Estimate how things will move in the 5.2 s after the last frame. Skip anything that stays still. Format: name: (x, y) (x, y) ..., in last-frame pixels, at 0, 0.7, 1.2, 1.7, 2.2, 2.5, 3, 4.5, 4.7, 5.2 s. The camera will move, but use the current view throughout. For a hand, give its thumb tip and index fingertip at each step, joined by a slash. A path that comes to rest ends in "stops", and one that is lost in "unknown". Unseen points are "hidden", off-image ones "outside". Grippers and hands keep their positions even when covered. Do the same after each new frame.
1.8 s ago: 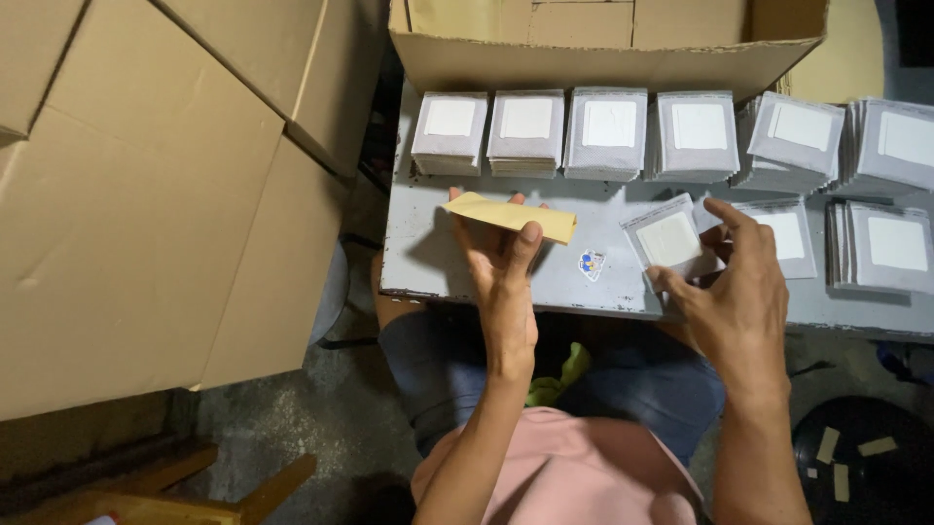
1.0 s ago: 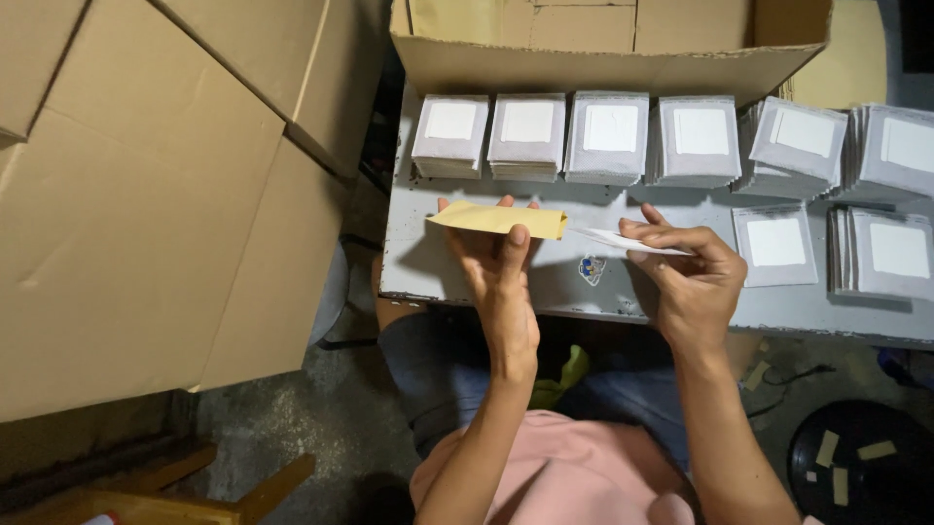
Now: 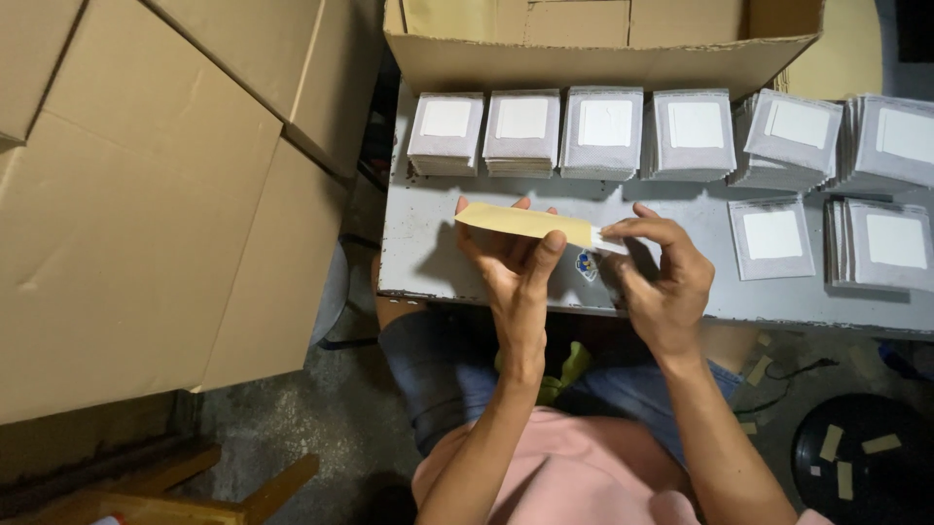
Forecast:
kraft paper pouch: (525, 223) (539, 231) (632, 235) (581, 215) (565, 208) (581, 234) (604, 186) outside stops
left hand: (565, 236)/(465, 204) (562, 244)/(491, 203) (539, 230)/(570, 216) (554, 234)/(551, 228) (548, 243)/(539, 224) (547, 244)/(542, 237) (560, 146)/(551, 136) outside outside outside
right hand: (608, 245)/(615, 233) (593, 263)/(632, 218) (658, 228)/(658, 219) (598, 247)/(602, 257) (612, 230)/(605, 223) (613, 225)/(603, 231) (639, 171)/(639, 172) outside outside outside

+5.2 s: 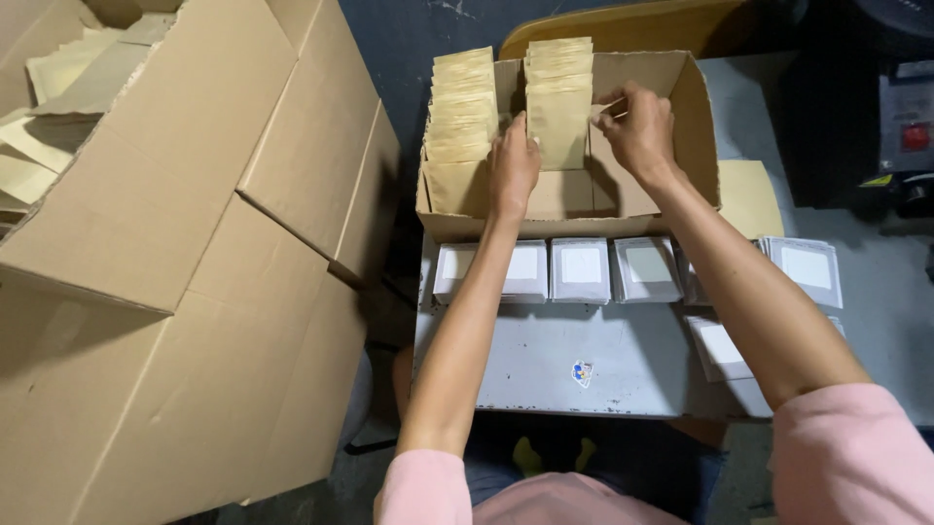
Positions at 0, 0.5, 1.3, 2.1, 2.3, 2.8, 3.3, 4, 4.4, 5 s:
kraft paper pouch: (747, 198) (747, 198) (814, 159) (535, 327) (524, 330) (536, 333) (530, 335) (527, 338) (528, 339) (536, 340)
left hand: (531, 141)/(522, 112) (553, 202)/(552, 178) (498, 346)/(502, 332) (495, 340)/(505, 336) (483, 343)/(492, 339) (490, 345)/(495, 358) (483, 342)/(490, 355) (484, 341)/(489, 354) (486, 343)/(491, 350) (488, 344)/(497, 349)
right hand: (597, 118)/(602, 104) (766, 145)/(782, 130) (836, 179)/(849, 179) (590, 338)/(592, 330) (574, 350)/(582, 325) (573, 353)/(589, 322) (573, 353)/(592, 324) (564, 357)/(578, 342) (569, 353)/(573, 347) (577, 357)/(574, 337)

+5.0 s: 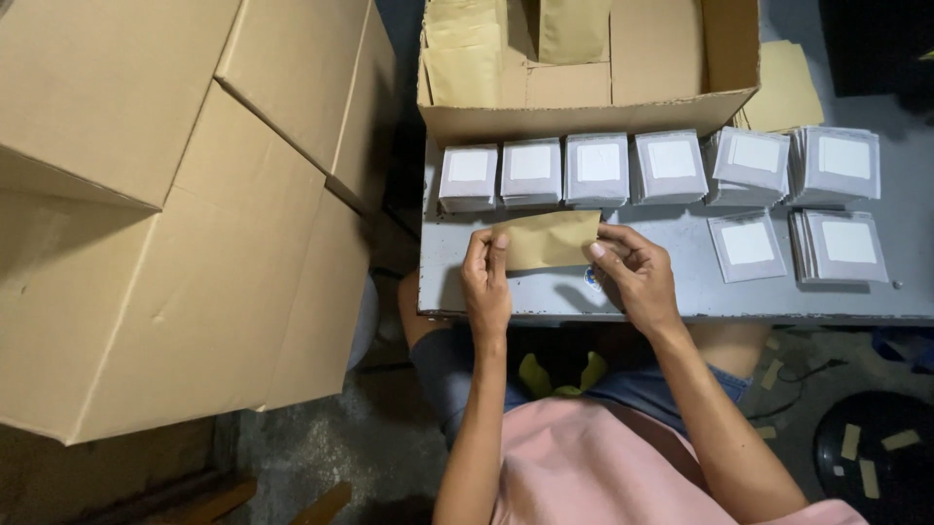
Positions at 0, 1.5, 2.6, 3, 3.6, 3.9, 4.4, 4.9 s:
kraft paper pouch: (547, 241) (574, 239) (539, 257) (532, 257) (527, 253) (499, 250) stops
white filter sachet: (747, 245) (747, 245) (747, 245) (747, 245) (747, 245) (747, 245) (747, 245) (729, 253)
left hand: (499, 235)/(508, 242) (511, 246)/(515, 236) (514, 265)/(491, 206) (514, 263)/(499, 209) (561, 274)/(506, 209) (510, 255)/(451, 231) (512, 262)/(454, 229) (512, 266)/(454, 231)
right hand: (595, 246)/(591, 227) (594, 256)/(590, 229) (560, 304)/(552, 280) (556, 306)/(549, 270) (554, 309)/(549, 272) (609, 279)/(604, 264) (733, 269)/(764, 244) (703, 287)/(750, 249)

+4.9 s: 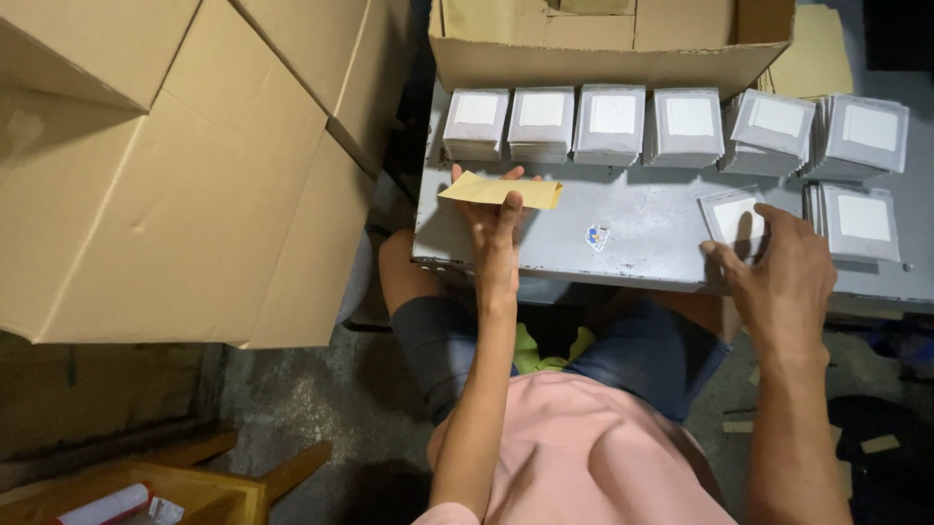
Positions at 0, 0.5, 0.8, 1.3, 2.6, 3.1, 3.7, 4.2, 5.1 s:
kraft paper pouch: (502, 191) (499, 195) (495, 198) (497, 195) (521, 198) (522, 199) (603, 170) (594, 184) (559, 183)
white filter sachet: (737, 222) (728, 227) (705, 223) (595, 208) (585, 222) hidden hidden hidden hidden
left hand: (512, 197)/(455, 167) (511, 200)/(452, 172) (507, 202)/(447, 175) (511, 195)/(449, 175) (549, 205)/(476, 165) (547, 207)/(479, 162) (554, 209)/(553, 215) (542, 195)/(544, 193) (528, 201)/(523, 190)
right hand: (708, 247)/(761, 209) (713, 257)/(759, 195) (700, 248)/(748, 189) (588, 215)/(605, 205) (584, 225)/(587, 218) (572, 228)/(562, 221) (638, 182)/(674, 158) (621, 195)/(654, 145) (590, 208)/(599, 198)

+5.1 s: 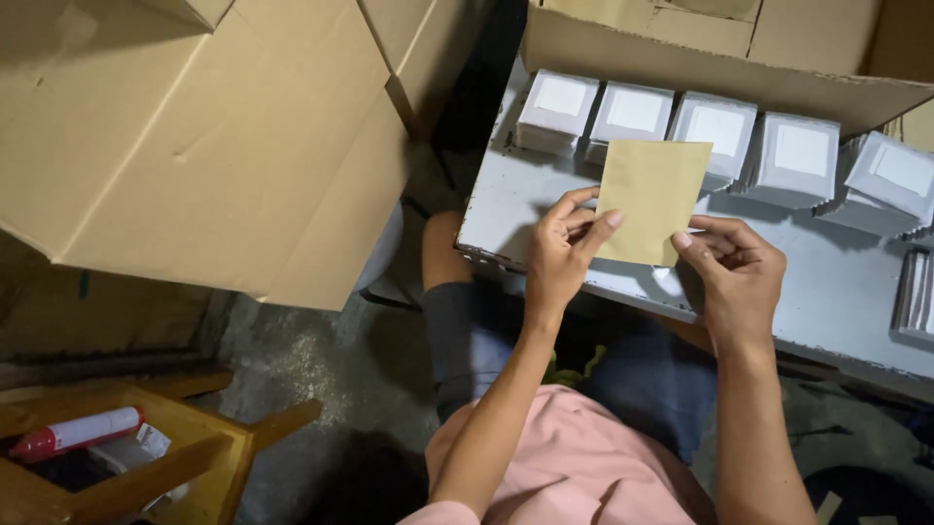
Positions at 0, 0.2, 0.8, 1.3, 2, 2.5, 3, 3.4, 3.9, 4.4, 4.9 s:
kraft paper pouch: (651, 201) (655, 207) (778, 107) outside outside outside outside outside outside stops
kraft paper pouch: (919, 127) (919, 127) (919, 127) (919, 127) (919, 127) (919, 127) (919, 127) (919, 127) (919, 127) (919, 127) outside
left hand: (616, 215)/(605, 200) (617, 217)/(609, 200) (707, 117)/(710, 97) outside outside outside outside outside outside (615, 158)/(615, 125) (580, 179)/(585, 155)
right hand: (677, 235)/(688, 225) (669, 240)/(683, 229) (776, 129)/(832, 146) outside outside outside outside outside outside outside outside

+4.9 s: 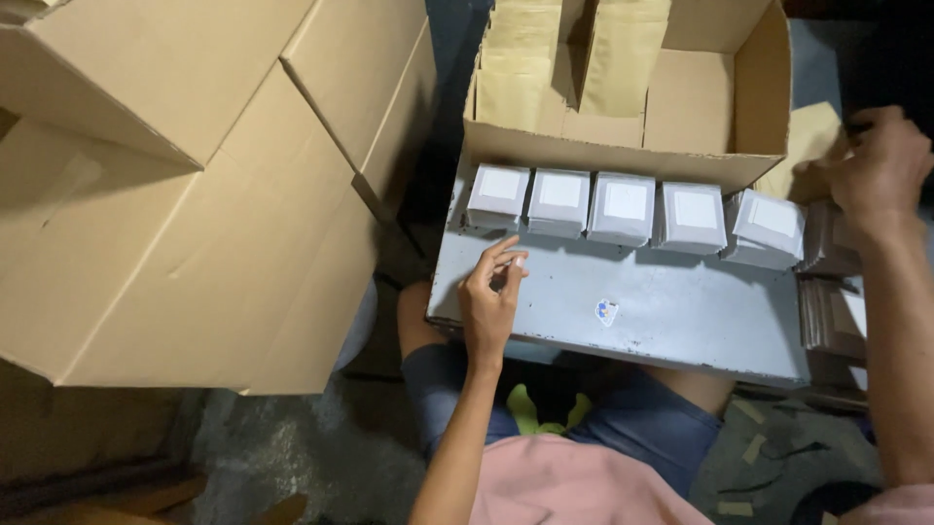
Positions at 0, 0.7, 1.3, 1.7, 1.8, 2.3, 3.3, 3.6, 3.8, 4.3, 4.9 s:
kraft paper pouch: (810, 146) (645, 245) (566, 263) (568, 270) (566, 266) (559, 272) (568, 269) (567, 269) (566, 268) (565, 278) (587, 269)
left hand: (516, 264)/(518, 244) (559, 280)/(545, 253) (524, 267)/(524, 283) (533, 274)/(523, 277) (531, 271)/(522, 277) (528, 271)/(519, 275) (531, 267)/(523, 266) (544, 284)/(527, 275) (546, 285)/(528, 279) (531, 273)/(519, 293) (545, 282)/(543, 283)
right hand: (797, 170)/(860, 124) (622, 271)/(656, 252) (610, 281)/(615, 273) (615, 278)/(623, 266) (611, 278)/(626, 260) (604, 283)/(628, 270) (607, 278)/(611, 277) (606, 278)/(612, 278) (608, 279)/(610, 270) (608, 289)/(592, 290) (632, 273)/(607, 262)

